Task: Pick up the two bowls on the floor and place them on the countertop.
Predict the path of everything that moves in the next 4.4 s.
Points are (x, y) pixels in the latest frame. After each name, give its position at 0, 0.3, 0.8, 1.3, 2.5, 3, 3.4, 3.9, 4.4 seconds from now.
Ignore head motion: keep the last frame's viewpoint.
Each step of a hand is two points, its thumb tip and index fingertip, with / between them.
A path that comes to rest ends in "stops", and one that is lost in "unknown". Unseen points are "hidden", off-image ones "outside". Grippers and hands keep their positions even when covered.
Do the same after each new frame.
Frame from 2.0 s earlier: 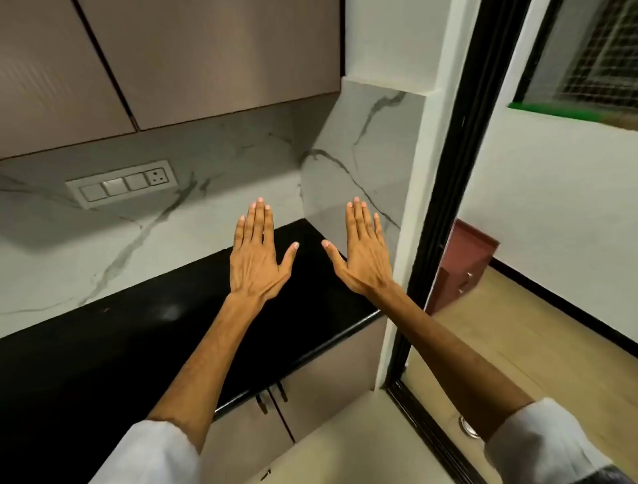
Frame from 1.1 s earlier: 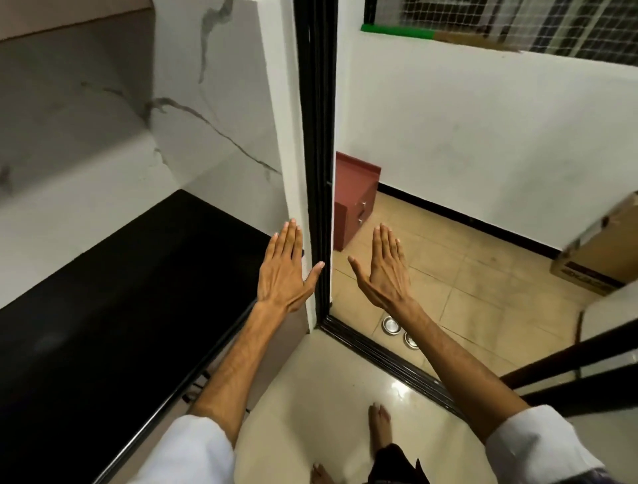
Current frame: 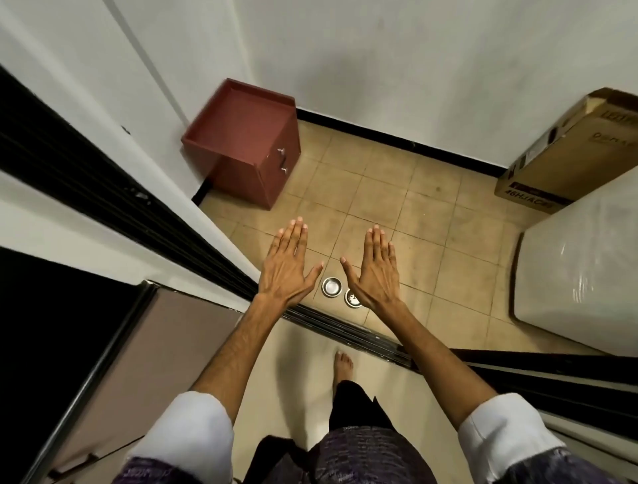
left hand: (321, 258)/(300, 222) (344, 247)/(325, 214) (352, 245)/(340, 216) (341, 261)/(335, 237) (332, 295)/(328, 279) (323, 286)/(319, 286) (325, 291)/(323, 291) (325, 291)/(324, 291) (323, 286)/(320, 286)
right hand: (344, 258)/(373, 230) (360, 249)/(385, 225) (365, 249)/(391, 232) (357, 266)/(381, 254) (355, 302)/(369, 293) (364, 301)/(370, 302) (363, 305)/(362, 305) (361, 304)/(361, 303) (361, 295)/(359, 294)

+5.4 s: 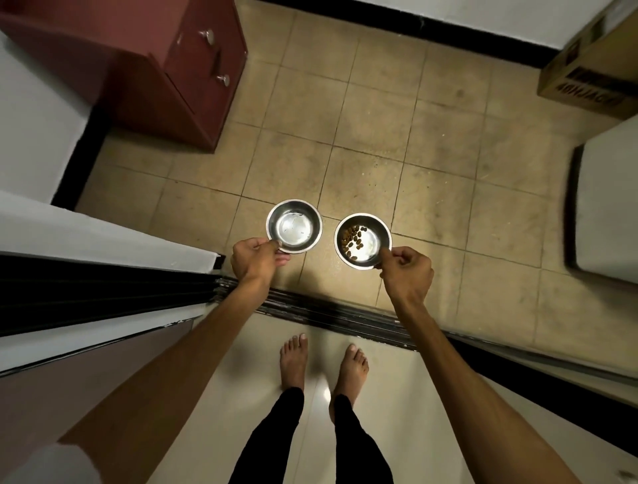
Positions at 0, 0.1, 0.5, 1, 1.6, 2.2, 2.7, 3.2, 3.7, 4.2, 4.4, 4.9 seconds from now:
empty steel bowl: (294, 226) (286, 224) (256, 223) (207, 253) outside hidden hidden hidden hidden hidden hidden hidden
steel bowl with kibble: (363, 240) (360, 241) (345, 241) (330, 278) outside hidden hidden hidden hidden hidden hidden hidden
left hand: (276, 243)/(275, 244) (268, 243)/(267, 245) (237, 250)/(234, 253) (179, 299)/(183, 298) outside unknown
right hand: (384, 249)/(381, 256) (382, 249)/(380, 256) (379, 255)/(376, 260) (375, 290)/(374, 300) outside unknown

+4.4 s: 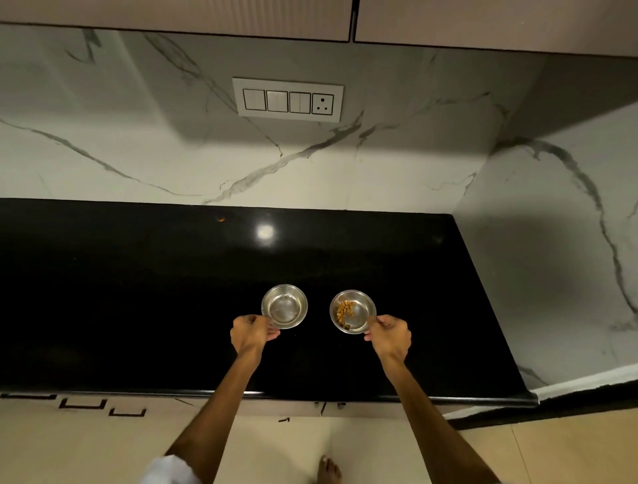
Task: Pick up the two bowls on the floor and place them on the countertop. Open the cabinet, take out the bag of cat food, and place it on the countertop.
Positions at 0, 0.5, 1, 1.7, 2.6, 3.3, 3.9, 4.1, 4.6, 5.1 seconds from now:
left hand: (265, 323)/(271, 326) (269, 323)/(272, 323) (273, 324)/(275, 325) (273, 317)/(274, 325) (286, 310)/(289, 310) (310, 274)/(309, 279) (309, 245)/(308, 252) (319, 230)/(319, 235) (349, 122)/(355, 126) (382, 57)/(379, 63)
right hand: (371, 320)/(369, 324) (365, 315)/(363, 317) (366, 318)/(364, 317) (372, 317)/(375, 319) (389, 314)/(386, 312) (390, 281)/(389, 280) (388, 254)/(389, 249) (401, 233)/(402, 229) (462, 108)/(449, 114) (496, 11)/(480, 34)

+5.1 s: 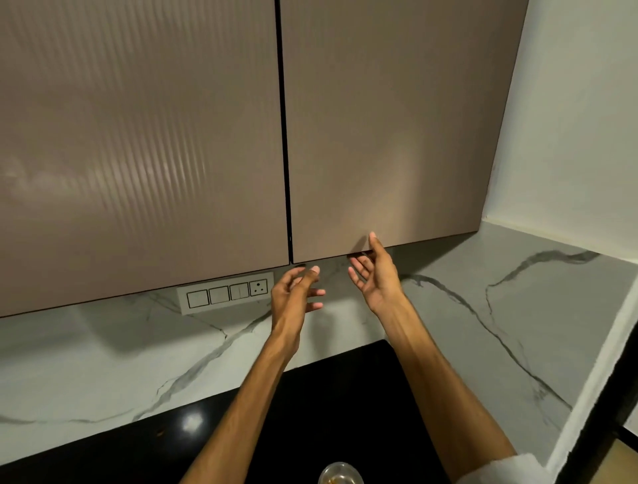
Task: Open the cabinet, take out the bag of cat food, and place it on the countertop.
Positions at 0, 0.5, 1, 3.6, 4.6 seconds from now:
taupe cabinet door: (394, 120) (400, 103) (404, 100) outside outside
left hand: (314, 270)/(310, 269) (313, 259)/(316, 262) (317, 266)/(318, 268) outside outside
right hand: (367, 235)/(362, 242) (366, 239)/(357, 244) (375, 243)/(363, 249) outside outside

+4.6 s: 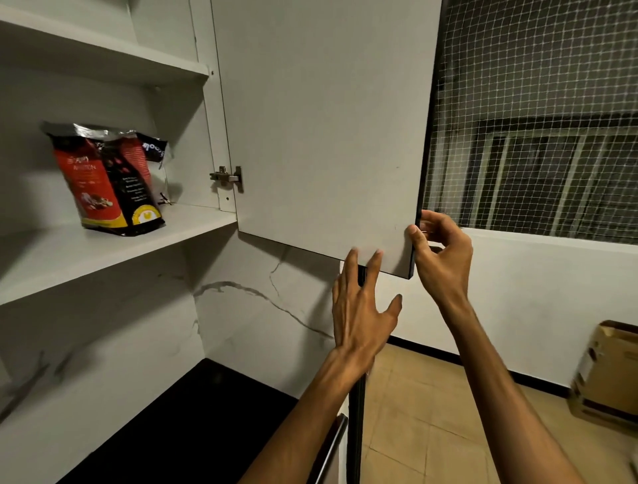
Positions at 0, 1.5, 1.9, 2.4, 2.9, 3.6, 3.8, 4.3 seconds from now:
taupe cabinet door: (324, 125) (334, 134) stops
left hand: (400, 294)/(377, 247) (392, 281)/(376, 242) (344, 283)/(325, 248) (248, 291)/(226, 255) (169, 271)/(139, 235) (86, 188)/(97, 194) (80, 181)/(93, 190) (82, 176)/(108, 186)
right hand: (412, 226)/(421, 211) (423, 215)/(432, 201) (374, 232)/(376, 220) (274, 252)/(275, 236) (207, 239)/(213, 224) (179, 182)/(182, 179) (161, 172)/(164, 177) (140, 162)/(139, 179)

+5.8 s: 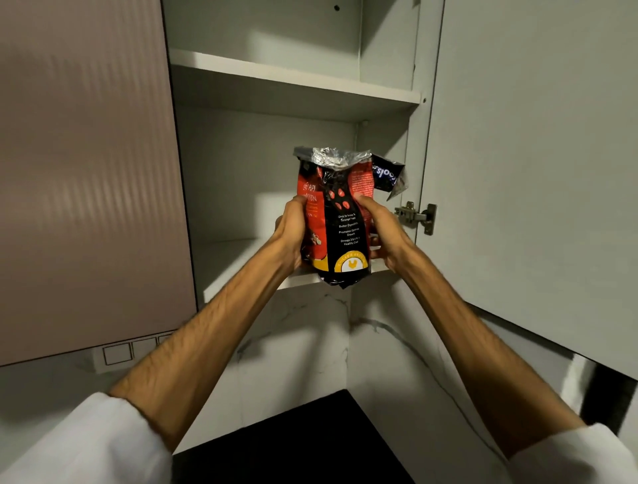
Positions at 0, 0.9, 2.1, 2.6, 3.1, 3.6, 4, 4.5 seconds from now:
red and black cat food bag: (337, 217) (370, 269) (370, 442) (356, 473) outside outside outside outside
left hand: (308, 200)/(324, 216) (327, 245)/(348, 266) (334, 420)/(358, 440) (320, 463)/(343, 476) outside outside outside outside
right hand: (357, 195)/(348, 212) (404, 242)/(390, 261) (397, 425)/(387, 425) (380, 461)/(372, 453) outside/(362, 476) outside outside outside

